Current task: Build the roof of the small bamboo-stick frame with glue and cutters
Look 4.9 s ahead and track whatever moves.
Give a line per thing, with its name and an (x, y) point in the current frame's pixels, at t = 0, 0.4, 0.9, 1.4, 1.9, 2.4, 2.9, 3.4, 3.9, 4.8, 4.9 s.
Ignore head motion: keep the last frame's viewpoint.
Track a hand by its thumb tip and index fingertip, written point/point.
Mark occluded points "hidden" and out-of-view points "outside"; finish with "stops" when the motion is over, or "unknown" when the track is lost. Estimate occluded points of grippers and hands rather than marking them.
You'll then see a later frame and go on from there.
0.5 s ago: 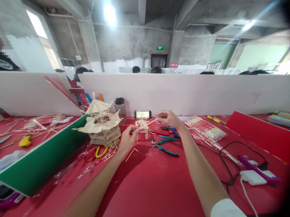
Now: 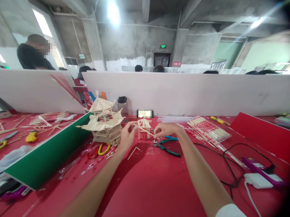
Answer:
long bamboo stick: (145, 131) (150, 133) (151, 132) (151, 133) (151, 138) (149, 135) stops
left hand: (138, 126)/(138, 124) (140, 129)/(139, 123) (142, 133)/(143, 124) (142, 133)/(144, 125) (141, 133)/(145, 125) (141, 133)/(144, 124) (140, 134)/(144, 125) (139, 134)/(145, 126) (140, 132)/(141, 125) (152, 133)/(153, 138) (153, 133)/(153, 137)
right hand: (156, 138)/(156, 140) (158, 142)/(158, 144) (159, 143)/(160, 145) (158, 143)/(158, 142) (155, 139)/(154, 140) (151, 139)/(150, 139) (151, 136)/(150, 138) (152, 135)/(151, 138) (152, 135)/(151, 138) (152, 136)/(155, 137) (152, 136)/(155, 136)

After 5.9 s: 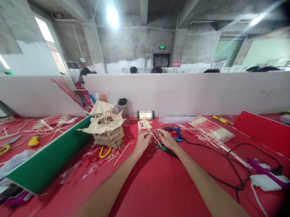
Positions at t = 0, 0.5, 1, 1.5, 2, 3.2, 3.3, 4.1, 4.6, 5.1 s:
right hand: (159, 134)/(153, 131) (155, 136)/(149, 133) (152, 138)/(151, 138) (152, 140)/(152, 138) (153, 140)/(152, 138) (172, 136)/(171, 136) (173, 137)/(172, 137) (168, 140)/(169, 142) (165, 139)/(167, 141) (166, 138)/(166, 140)

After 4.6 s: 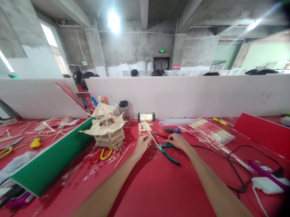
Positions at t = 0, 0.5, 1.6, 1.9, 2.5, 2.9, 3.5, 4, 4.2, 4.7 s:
blue pen-shaped craft knife: (165, 141) hidden hidden hidden hidden (166, 136) (169, 131) (169, 136) (167, 132) (166, 128)
right hand: (166, 141)/(168, 143) (166, 139)/(166, 142) (168, 134)/(166, 135) (167, 132)/(166, 134) (166, 133)/(166, 133) (164, 136)/(165, 137) (169, 133)/(165, 124) (166, 129)/(161, 124) (164, 129)/(161, 127) (162, 129)/(159, 130)

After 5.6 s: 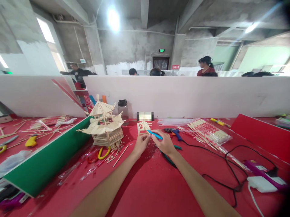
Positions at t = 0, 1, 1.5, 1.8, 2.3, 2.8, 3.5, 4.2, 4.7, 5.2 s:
blue pen-shaped craft knife: (155, 134) (155, 134) (155, 135) (155, 135) (155, 135) (155, 135) (155, 135) (155, 135) (158, 133) (168, 129)
right hand: (153, 136)/(150, 132) (153, 136)/(150, 132) (153, 136)/(150, 132) (153, 136)/(150, 132) (153, 136)/(150, 132) (153, 136)/(150, 132) (153, 136)/(150, 132) (153, 136)/(150, 132) (156, 133)/(154, 131) (165, 132)/(162, 130)

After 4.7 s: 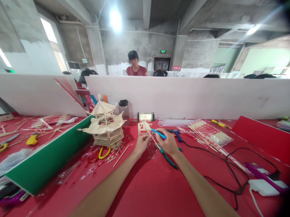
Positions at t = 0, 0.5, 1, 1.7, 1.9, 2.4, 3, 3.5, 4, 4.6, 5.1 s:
blue pen-shaped craft knife: (159, 134) (169, 130) (167, 137) (167, 137) (167, 137) (167, 137) (168, 131) (169, 129) (168, 131) (166, 130) (165, 131)
left hand: (153, 135)/(151, 142) (153, 135)/(152, 142) (153, 135)/(154, 140) (153, 135)/(154, 140) (153, 135)/(154, 140) (153, 135)/(152, 141) (153, 135)/(151, 142) (153, 134)/(151, 142) (154, 134)/(153, 142) (154, 136)/(152, 139) (155, 137)/(155, 137)
right hand: (157, 134)/(155, 131) (166, 133)/(162, 131) (164, 142)/(163, 140) (164, 143)/(163, 140) (164, 143)/(163, 140) (164, 142)/(163, 140) (163, 135)/(163, 133) (164, 133)/(163, 131) (163, 136)/(163, 133) (160, 137)/(161, 133) (160, 135)/(159, 132)

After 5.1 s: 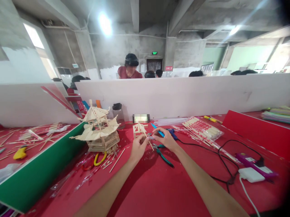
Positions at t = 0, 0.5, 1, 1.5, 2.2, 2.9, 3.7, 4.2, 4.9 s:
long bamboo stick: (148, 140) (145, 139) (141, 138) (148, 155) (152, 166) stops
blue pen-shaped craft knife: (159, 131) (161, 130) (162, 130) (154, 133) (155, 132) (158, 131) hidden hidden (162, 142)
small clear cap: (150, 138) (147, 135) (145, 136) (144, 138) (149, 139) (141, 138) (135, 152) stops
left hand: (149, 138)/(150, 138) (145, 135)/(146, 136) (143, 134)/(144, 137) (144, 135)/(144, 137) (148, 138)/(149, 140) (140, 136)/(141, 138) (134, 142)/(131, 143) (136, 139)/(137, 128) (135, 138)/(136, 128)
right hand: (154, 136)/(154, 133) (164, 126)/(161, 129) (161, 130)/(164, 131) (156, 134)/(157, 136) (155, 133)/(157, 136) (158, 132)/(160, 132) (148, 139)/(149, 135) (147, 135)/(147, 136) (179, 119)/(179, 120)

